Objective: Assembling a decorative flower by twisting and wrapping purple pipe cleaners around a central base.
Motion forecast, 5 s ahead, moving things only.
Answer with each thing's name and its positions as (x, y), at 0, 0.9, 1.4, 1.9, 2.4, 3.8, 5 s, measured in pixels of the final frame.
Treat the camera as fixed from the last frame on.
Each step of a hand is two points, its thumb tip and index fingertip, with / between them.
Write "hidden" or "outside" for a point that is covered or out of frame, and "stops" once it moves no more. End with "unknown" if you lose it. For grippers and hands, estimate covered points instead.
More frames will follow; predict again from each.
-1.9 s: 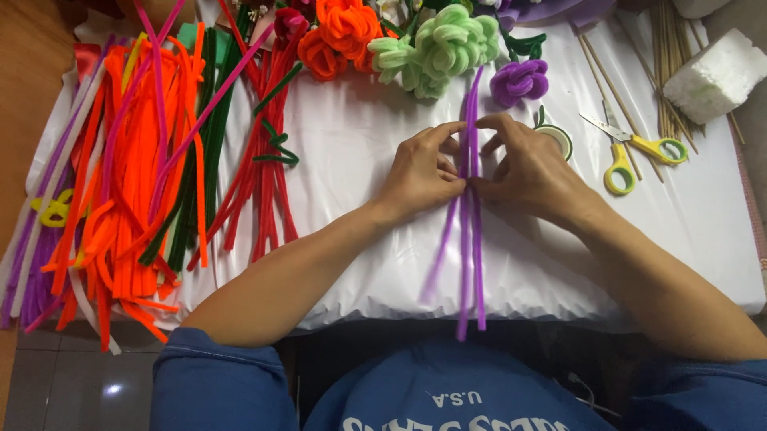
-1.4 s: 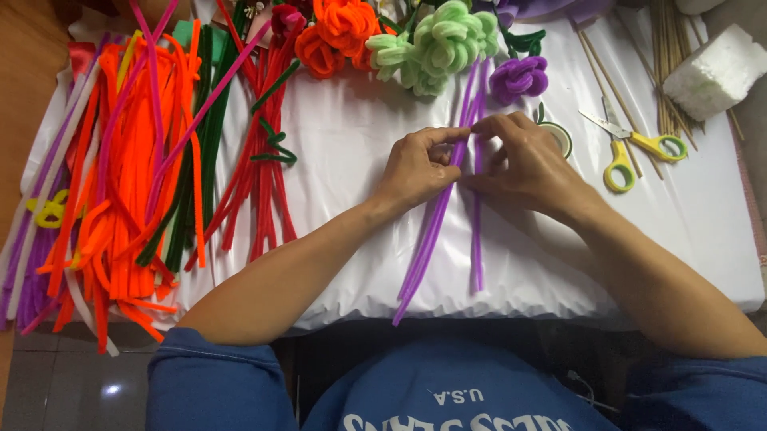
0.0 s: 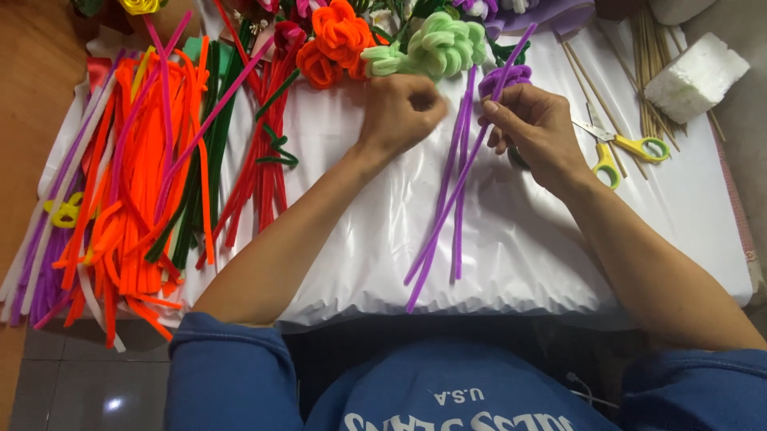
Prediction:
purple pipe cleaner: (472, 158) (449, 126) (481, 183) (432, 222) (438, 221) (346, 161) (343, 129)
left hand: (442, 101)/(443, 110) (411, 96)/(405, 75) (423, 81)/(439, 79) (450, 114)/(455, 110) (459, 128)/(468, 129) (452, 120)/(430, 70) (445, 114)/(427, 69)
right hand: (484, 106)/(484, 110) (465, 66)/(453, 69) (467, 108)/(457, 111) (476, 100)/(475, 102) (464, 108)/(465, 107) (476, 98)/(485, 94) (468, 99)/(473, 96)

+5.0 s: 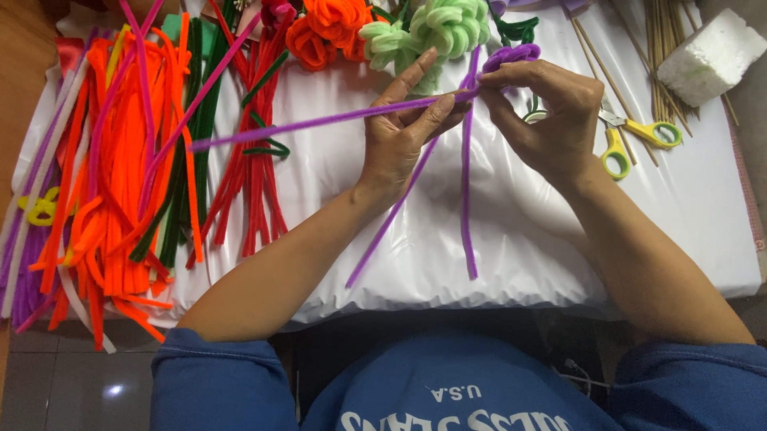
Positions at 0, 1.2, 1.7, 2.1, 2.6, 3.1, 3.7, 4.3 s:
purple pipe cleaner: (342, 117) (360, 97) (357, 122) (361, 118) (332, 101) (342, 91) (356, 85) (353, 60)
left hand: (453, 100)/(432, 50) (460, 105)/(441, 60) (458, 104)/(430, 55) (459, 105)/(431, 57) (462, 113)/(436, 53) (454, 105)/(430, 55) stops
right hand: (478, 83)/(484, 80) (472, 95)/(478, 95) (476, 99)/(472, 94) (475, 94)/(475, 90) (467, 103)/(477, 99) (459, 104)/(467, 92) (466, 96)/(464, 84) (456, 110)/(457, 99)

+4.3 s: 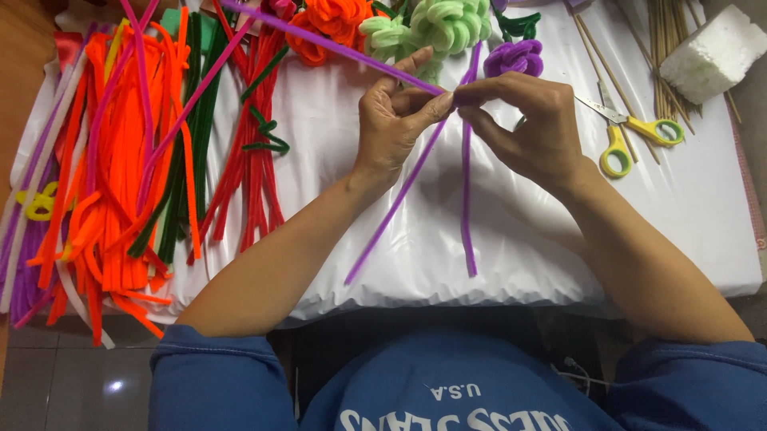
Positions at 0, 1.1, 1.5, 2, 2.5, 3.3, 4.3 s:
purple pipe cleaner: (354, 55) (385, 81) (360, 85) (386, 77) (371, 99) (362, 91) (390, 69)
left hand: (452, 98)/(430, 51) (460, 116)/(452, 60) (461, 114)/(454, 69) (466, 124)/(459, 84) (458, 100)/(437, 59) (470, 112)/(448, 60) (452, 94)/(428, 53)
right hand: (458, 107)/(458, 95) (462, 108)/(462, 107) (468, 99)/(475, 93) (468, 120)/(471, 110) (472, 94)/(471, 79) (471, 107)/(474, 101) (455, 111)/(465, 90)

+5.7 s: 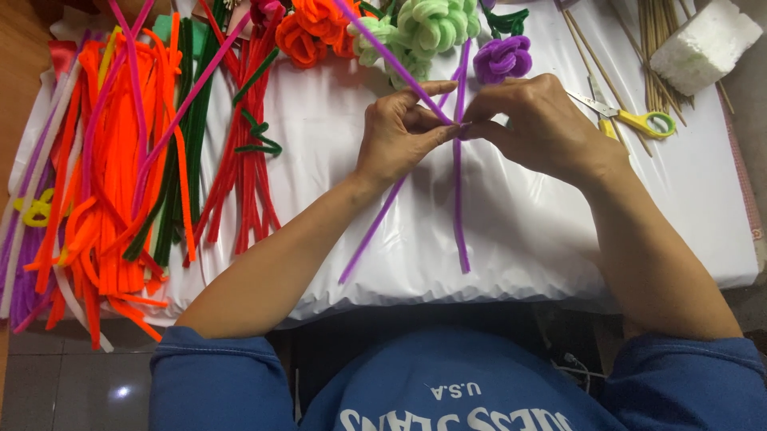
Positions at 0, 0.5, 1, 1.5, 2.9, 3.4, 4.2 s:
purple pipe cleaner: (410, 81) (388, 73) (377, 87) (388, 77) (392, 88) stops
left hand: (464, 131)/(454, 86) (453, 114)/(437, 63) (448, 94)/(426, 49) (452, 108)/(437, 59) (443, 92)/(417, 48) (453, 106)/(431, 54) (443, 93)/(418, 47)
right hand: (459, 136)/(459, 125) (461, 98)/(460, 90) (453, 88)/(457, 74) (455, 105)/(461, 99) (460, 77)/(464, 65) (455, 89)/(454, 89) (452, 90)/(457, 75)

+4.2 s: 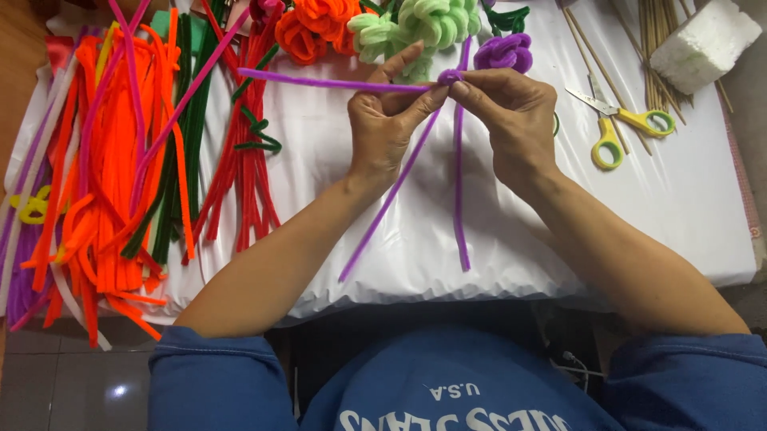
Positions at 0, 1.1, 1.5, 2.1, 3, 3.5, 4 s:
purple pipe cleaner: (393, 87) (414, 96) (407, 89) (417, 90) (416, 98) (419, 86) (431, 87)
left hand: (444, 92)/(420, 46) (453, 115)/(443, 70) (443, 95)/(415, 47) (448, 94)/(424, 52) (453, 111)/(438, 62) (437, 91)/(406, 44) (444, 91)/(424, 50)
right hand: (453, 89)/(459, 74) (455, 115)/(456, 106) (454, 92)/(456, 78) (462, 79)/(466, 68) (456, 97)/(453, 106) (452, 93)/(456, 72) (460, 71)/(464, 64)

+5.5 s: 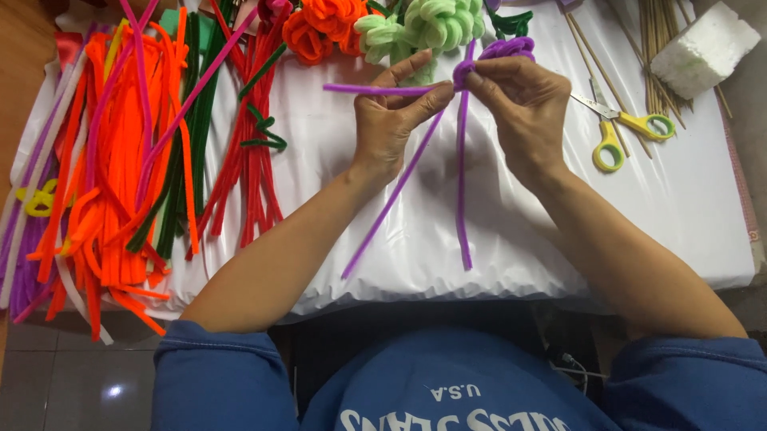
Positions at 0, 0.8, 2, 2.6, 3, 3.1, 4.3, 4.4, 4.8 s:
purple pipe cleaner: (453, 83) (451, 110) (459, 82) (447, 89) (453, 79) (453, 78) (451, 73) (455, 72) (458, 77)
left hand: (449, 93)/(429, 53) (457, 117)/(443, 68) (449, 96)/(429, 50) (444, 95)/(423, 52) (452, 96)/(431, 54) (453, 96)/(430, 50) (446, 92)/(421, 50) (451, 92)/(426, 50) (447, 90)/(424, 43)
right hand: (463, 81)/(467, 69) (457, 105)/(455, 101) (468, 73)/(467, 72) (455, 87)/(461, 76) (456, 85)/(460, 71) (455, 83)/(460, 69) (453, 87)/(460, 71) (457, 84)/(465, 71) (459, 78)/(466, 66)

